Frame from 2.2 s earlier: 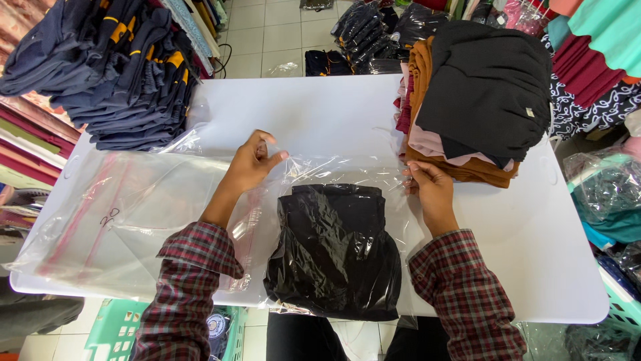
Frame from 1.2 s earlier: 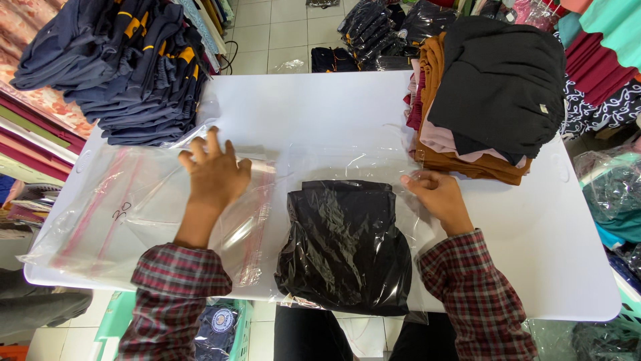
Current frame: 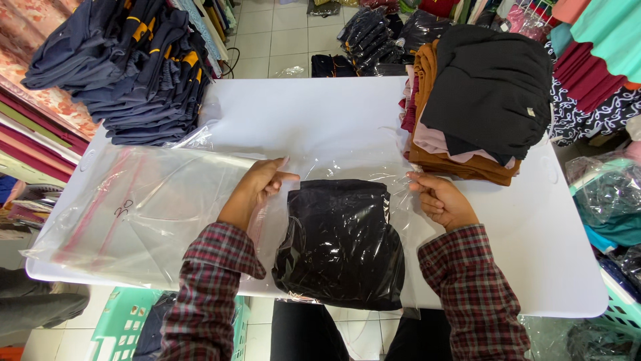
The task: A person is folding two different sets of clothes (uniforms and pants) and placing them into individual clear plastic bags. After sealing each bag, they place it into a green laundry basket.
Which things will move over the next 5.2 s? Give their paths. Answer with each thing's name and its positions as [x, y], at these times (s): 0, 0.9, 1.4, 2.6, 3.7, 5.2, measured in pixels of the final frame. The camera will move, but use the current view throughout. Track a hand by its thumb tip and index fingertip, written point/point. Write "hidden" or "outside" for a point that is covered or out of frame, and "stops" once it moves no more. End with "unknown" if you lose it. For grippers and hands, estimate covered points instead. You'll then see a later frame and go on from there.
left hand: [284, 158]/[283, 168] [280, 168]/[292, 174] [291, 177]/[295, 172] [294, 193]/[288, 182] [344, 219]/[330, 186] [223, 189]/[221, 192]
right hand: [417, 177]/[409, 174] [416, 172]/[407, 178] [405, 173]/[402, 175] [403, 199]/[409, 179] [344, 234]/[352, 200] [345, 235]/[352, 201]

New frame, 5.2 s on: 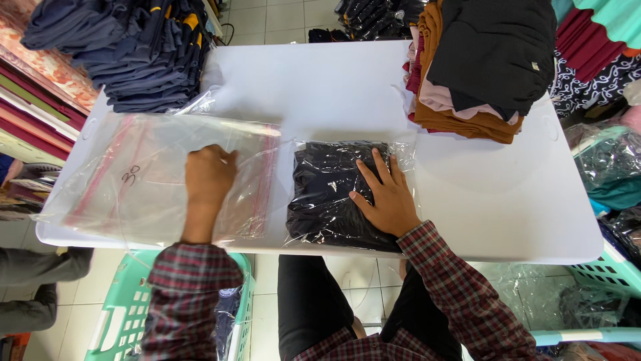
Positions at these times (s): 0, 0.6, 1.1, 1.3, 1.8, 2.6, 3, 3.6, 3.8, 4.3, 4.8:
black pants in a clear plastic bag: [348, 195] [343, 197] [351, 196] [351, 195] [366, 124] [359, 199] [361, 200] [371, 198] [345, 206] [147, 339] [175, 328]
left hand: [229, 155]/[227, 159] [336, 183]/[317, 157] [329, 180]/[294, 164] [328, 179]/[309, 162] [325, 146]/[313, 131] [355, 210]/[348, 181] [360, 212]/[348, 182] [341, 203]/[321, 173] [315, 219]/[294, 187] outside [202, 348]/outside
right hand: [351, 195]/[358, 162] [352, 195]/[357, 162] [383, 185]/[420, 168] [381, 186]/[398, 174] [396, 142]/[412, 113] [366, 216]/[363, 187] [363, 217]/[359, 193] [388, 204]/[403, 180] [366, 209]/[372, 172] [180, 316]/[158, 285] [203, 317]/[170, 310]

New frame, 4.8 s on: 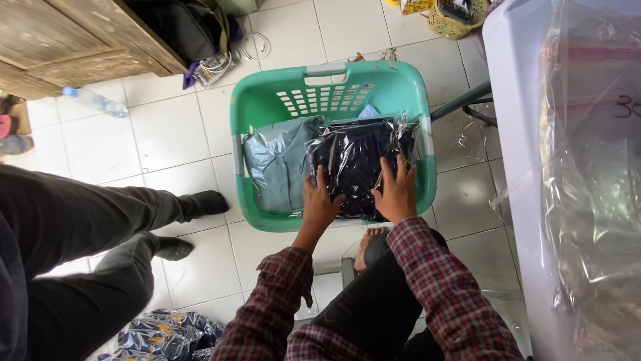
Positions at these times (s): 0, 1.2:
black pants in a clear plastic bag: [361, 167] [386, 170]
left hand: [345, 201]/[323, 165] [417, 194]/[396, 155]
right hand: [375, 193]/[381, 159] [431, 245]/[451, 209]

